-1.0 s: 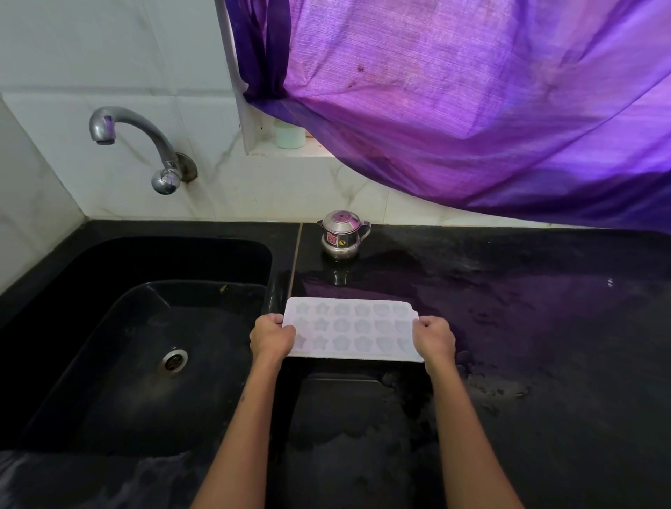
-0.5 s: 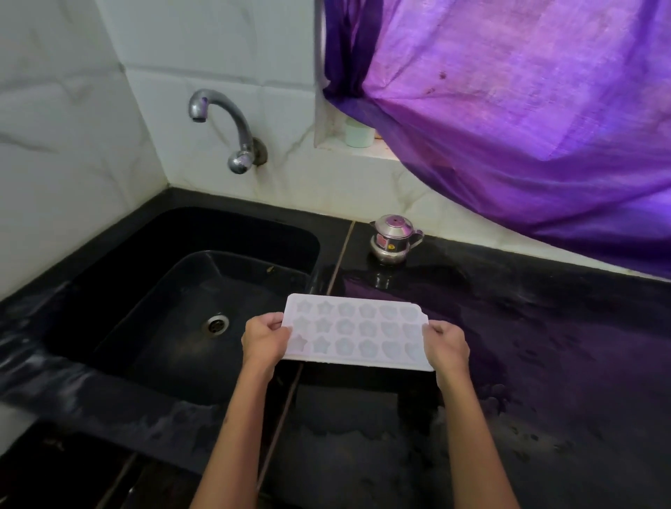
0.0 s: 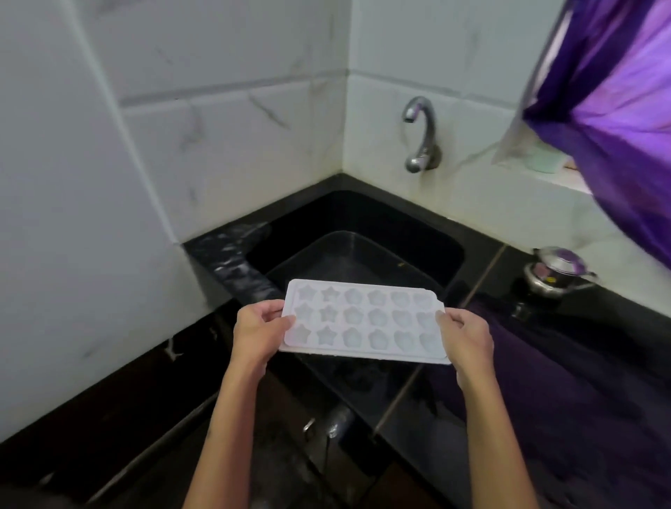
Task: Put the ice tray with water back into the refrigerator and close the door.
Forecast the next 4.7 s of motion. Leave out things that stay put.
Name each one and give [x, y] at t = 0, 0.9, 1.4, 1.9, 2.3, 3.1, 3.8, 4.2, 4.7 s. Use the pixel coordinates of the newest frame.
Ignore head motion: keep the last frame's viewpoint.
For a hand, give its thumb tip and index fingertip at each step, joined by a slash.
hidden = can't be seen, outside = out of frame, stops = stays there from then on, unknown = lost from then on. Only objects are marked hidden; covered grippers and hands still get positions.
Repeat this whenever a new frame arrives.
white ice cube tray: [365, 320] outside hidden hidden hidden hidden hidden hidden hidden
left hand: [290, 318]/[294, 305] outside unknown
right hand: [443, 311]/[437, 310] [34, 433]/[48, 437] outside unknown

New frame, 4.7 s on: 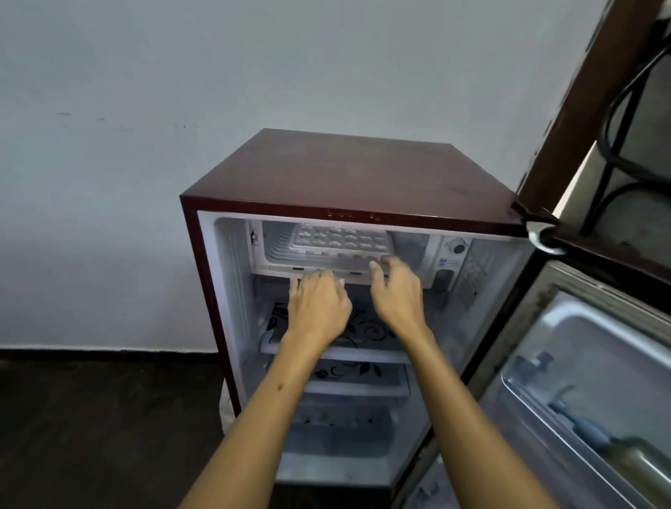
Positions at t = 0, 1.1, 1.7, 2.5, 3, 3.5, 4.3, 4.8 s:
maroon refrigerator door: [582, 415] [582, 415] outside hidden hidden outside [307, 470] [320, 425]
left hand: [336, 279]/[331, 283] outside unknown
right hand: [375, 262]/[382, 260] outside unknown

